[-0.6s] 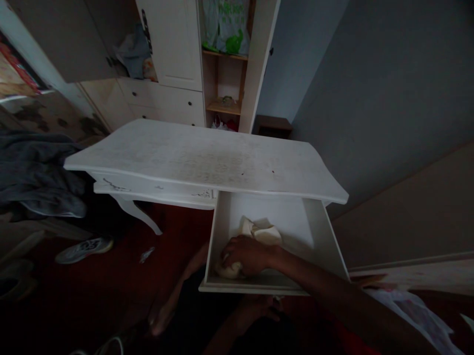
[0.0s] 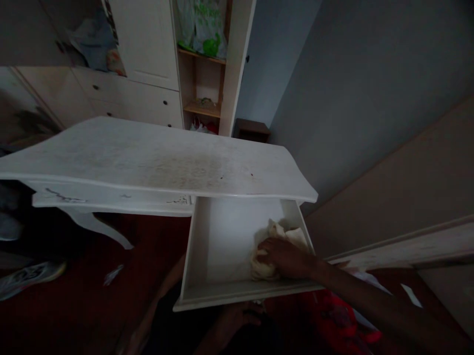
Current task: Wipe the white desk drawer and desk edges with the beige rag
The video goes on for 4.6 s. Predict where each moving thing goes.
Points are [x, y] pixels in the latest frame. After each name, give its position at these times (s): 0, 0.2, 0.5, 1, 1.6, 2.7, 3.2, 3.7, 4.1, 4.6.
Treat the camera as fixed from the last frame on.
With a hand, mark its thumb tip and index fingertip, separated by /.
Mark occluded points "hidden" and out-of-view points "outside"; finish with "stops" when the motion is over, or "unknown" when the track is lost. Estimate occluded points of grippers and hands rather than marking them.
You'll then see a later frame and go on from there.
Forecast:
beige rag: [277, 247] [271, 233] [270, 220] [232, 214] [226, 244] [256, 292] [293, 258] [309, 179] [272, 161] [268, 166]
right hand: [272, 264]/[256, 259] [271, 244]/[262, 225] [258, 213]/[263, 205] [214, 214]/[219, 203] [203, 260]/[204, 243] [259, 323]/[236, 296] [301, 271]/[292, 247] [317, 167]/[323, 157] [276, 157]/[281, 146] [270, 166]/[275, 154]

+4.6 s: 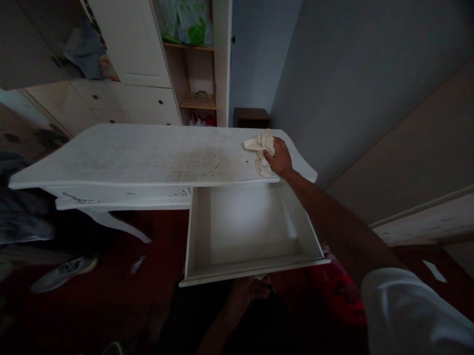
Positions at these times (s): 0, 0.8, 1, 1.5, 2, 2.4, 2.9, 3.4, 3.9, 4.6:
white desk drawer: [248, 232] [250, 226] [249, 227] [248, 219] [247, 207] [243, 196] [242, 191] stops
left hand: [253, 275]/[264, 278] [255, 268]/[268, 276] [256, 266]/[267, 274] [255, 253]/[266, 261] [253, 226]/[260, 233] [243, 201]/[251, 209] [239, 191]/[247, 195] [239, 189]/[247, 193] [248, 196]/[249, 200] [160, 152]/[163, 152]
right hand: [263, 150]/[268, 138] [260, 160]/[269, 137] [262, 167]/[269, 138] [267, 159]/[275, 137] [267, 160]/[276, 137] [267, 160]/[276, 137] [267, 159]/[275, 137] [267, 159]/[276, 137] [269, 159]/[276, 138] [263, 155]/[267, 142]

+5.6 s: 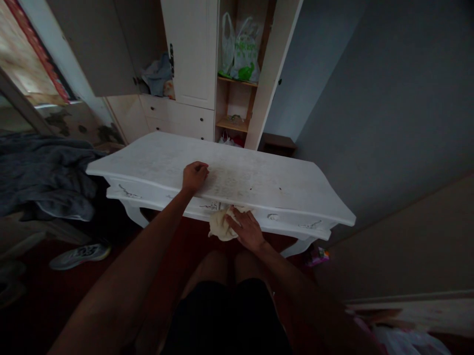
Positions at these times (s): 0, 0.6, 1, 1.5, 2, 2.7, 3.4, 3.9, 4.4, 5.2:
beige rag: [224, 223] [214, 226] [233, 233] [280, 237] [309, 234] [269, 224] [240, 225] [223, 228] [265, 239] [279, 222]
right hand: [240, 230]/[225, 218] [222, 234]/[210, 225] [247, 240]/[234, 227] [290, 246]/[282, 233] [311, 242]/[318, 230] [279, 233]/[275, 220] [253, 229]/[244, 219] [234, 231]/[226, 222] [274, 246]/[269, 236] [284, 232]/[289, 220]

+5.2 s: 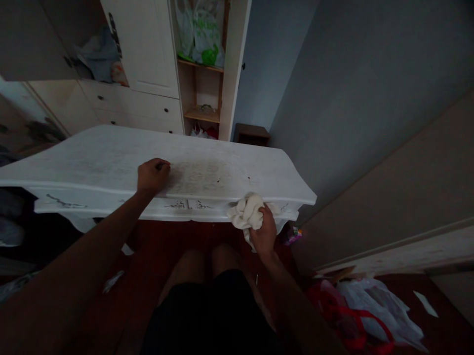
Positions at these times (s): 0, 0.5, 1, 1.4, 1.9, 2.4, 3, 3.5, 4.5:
beige rag: [248, 213] [213, 215] [191, 219] [218, 224] [264, 225] [294, 206] [240, 171] [247, 173] [247, 173]
left hand: [167, 167]/[170, 165] [166, 167]/[169, 165] [166, 167]/[170, 166] [166, 166]/[171, 166] [166, 167]/[171, 166] [166, 166]/[170, 167] [166, 166]/[170, 166] [165, 167]/[169, 165] [153, 165]/[156, 161]
right hand: [254, 221]/[258, 210] [227, 224]/[218, 210] [205, 226]/[197, 213] [230, 232]/[223, 217] [278, 232]/[270, 216] [302, 211]/[304, 192] [250, 182]/[245, 163] [259, 192]/[253, 190] [247, 213]/[240, 219]

